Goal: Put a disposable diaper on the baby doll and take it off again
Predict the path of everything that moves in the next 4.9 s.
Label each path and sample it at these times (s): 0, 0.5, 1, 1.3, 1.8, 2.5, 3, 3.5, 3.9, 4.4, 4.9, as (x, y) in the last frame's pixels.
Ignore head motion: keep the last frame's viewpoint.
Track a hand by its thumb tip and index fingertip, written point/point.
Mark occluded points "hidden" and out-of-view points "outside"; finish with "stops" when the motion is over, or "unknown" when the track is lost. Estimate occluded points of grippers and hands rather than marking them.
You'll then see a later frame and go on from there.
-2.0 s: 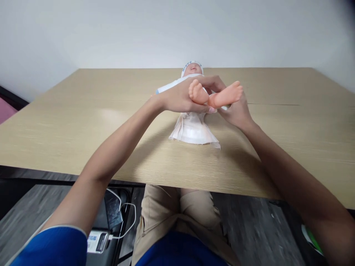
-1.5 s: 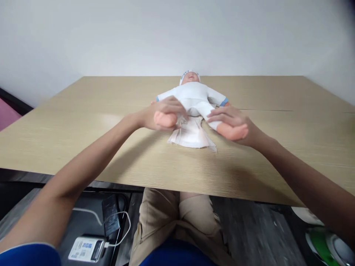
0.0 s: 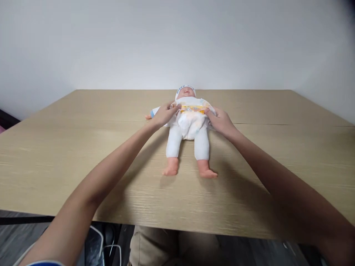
white disposable diaper: (190, 122) (188, 137) (190, 140) (189, 142) (188, 142) (186, 144) (186, 145) (187, 143) (189, 138) stops
left hand: (183, 105)/(180, 110) (179, 119)/(177, 125) (206, 122)/(201, 117) (208, 135)/(204, 122) (201, 137)/(203, 118) (161, 138)/(154, 138) (175, 124)/(169, 130) (172, 118)/(172, 124) (174, 126)/(171, 124) (176, 118)/(172, 119) (183, 166)/(181, 166)
right hand: (203, 108)/(204, 116) (200, 123)/(200, 127) (217, 142)/(225, 142) (217, 139)/(225, 143) (194, 122)/(199, 124) (169, 128)/(176, 124) (173, 128)/(178, 126) (177, 123)/(174, 118) (197, 118)/(197, 113) (197, 119)/(203, 119) (197, 166)/(196, 163)

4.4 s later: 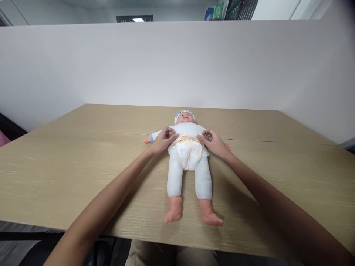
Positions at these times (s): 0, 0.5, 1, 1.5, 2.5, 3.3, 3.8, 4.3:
baby doll in white outfit: (187, 146) (187, 146) (187, 146) (187, 146) (187, 146) (187, 147) (221, 197) outside
white disposable diaper: (189, 152) (189, 153) (189, 152) (188, 153) (188, 155) (188, 155) (232, 211) outside
left hand: (179, 134)/(175, 134) (185, 178)/(182, 179) (185, 169)/(180, 172) (183, 169)/(178, 164) (182, 162)/(181, 160) (169, 140)/(164, 131) (177, 199)/(166, 182) outside
right hand: (197, 135)/(202, 135) (197, 179)/(197, 176) (193, 170)/(195, 172) (191, 172)/(196, 166) (198, 166)/(199, 167) (207, 140)/(212, 137) (226, 162)/(219, 155) outside

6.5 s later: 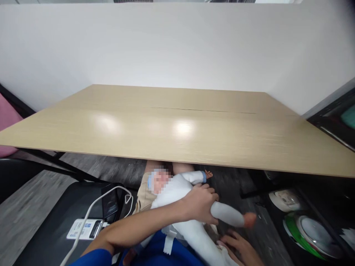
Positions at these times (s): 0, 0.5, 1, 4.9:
baby doll in white outfit: (182, 205) (176, 204) (173, 206) (178, 212)
white disposable diaper: (221, 248) (220, 237) hidden hidden
left hand: (219, 226)/(215, 206) (209, 228)/(202, 207) (204, 232)/(198, 212) (208, 249)/(207, 223)
right hand: (220, 245)/(218, 249) (226, 239)/(223, 229) unknown

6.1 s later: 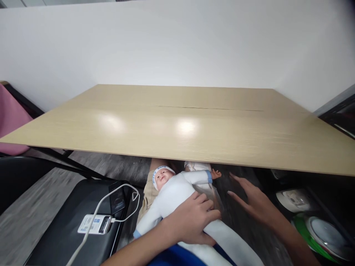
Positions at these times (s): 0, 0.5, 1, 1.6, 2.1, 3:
baby doll in white outfit: (186, 208) (182, 212) (190, 237) (208, 177) (197, 146) (187, 105)
left hand: (217, 246)/(215, 220) (218, 247)/(207, 221) unknown
right hand: (228, 190)/(225, 175) (188, 180)/(185, 175) (205, 201)/(193, 179) (240, 158)/(242, 157) (221, 141)/(225, 134) (208, 106)/(210, 103)

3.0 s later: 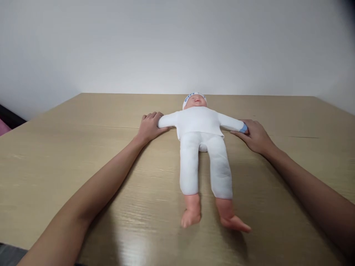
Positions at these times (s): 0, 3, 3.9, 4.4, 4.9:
baby doll in white outfit: (200, 132) (212, 136) (208, 137) (194, 122) (197, 120)
white disposable diaper: hidden outside outside (203, 190) (203, 180)
left hand: (172, 128)/(164, 119) outside (228, 189)/(242, 188) (248, 122)/(256, 101) (242, 133)/(246, 114)
right hand: (233, 131)/(234, 125) outside/(202, 252) (211, 261)/(196, 225) (188, 156)/(183, 144) unknown

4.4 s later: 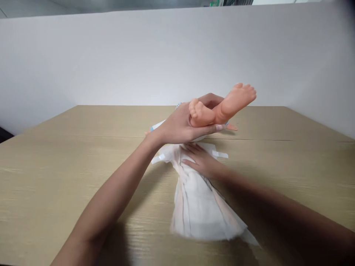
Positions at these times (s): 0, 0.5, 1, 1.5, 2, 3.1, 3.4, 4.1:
baby doll in white outfit: (186, 129) (188, 128) (192, 134) stops
white disposable diaper: (199, 192) (198, 182) (197, 168) (197, 168) (197, 168) (189, 142) (192, 152) (193, 158)
left hand: (223, 127)/(228, 112) (220, 135)/(222, 122) (178, 182)/(188, 169) (168, 176)/(188, 172) (191, 195)/(189, 171) (179, 127)/(179, 131) (175, 131)/(173, 136) (212, 148)/(207, 138)

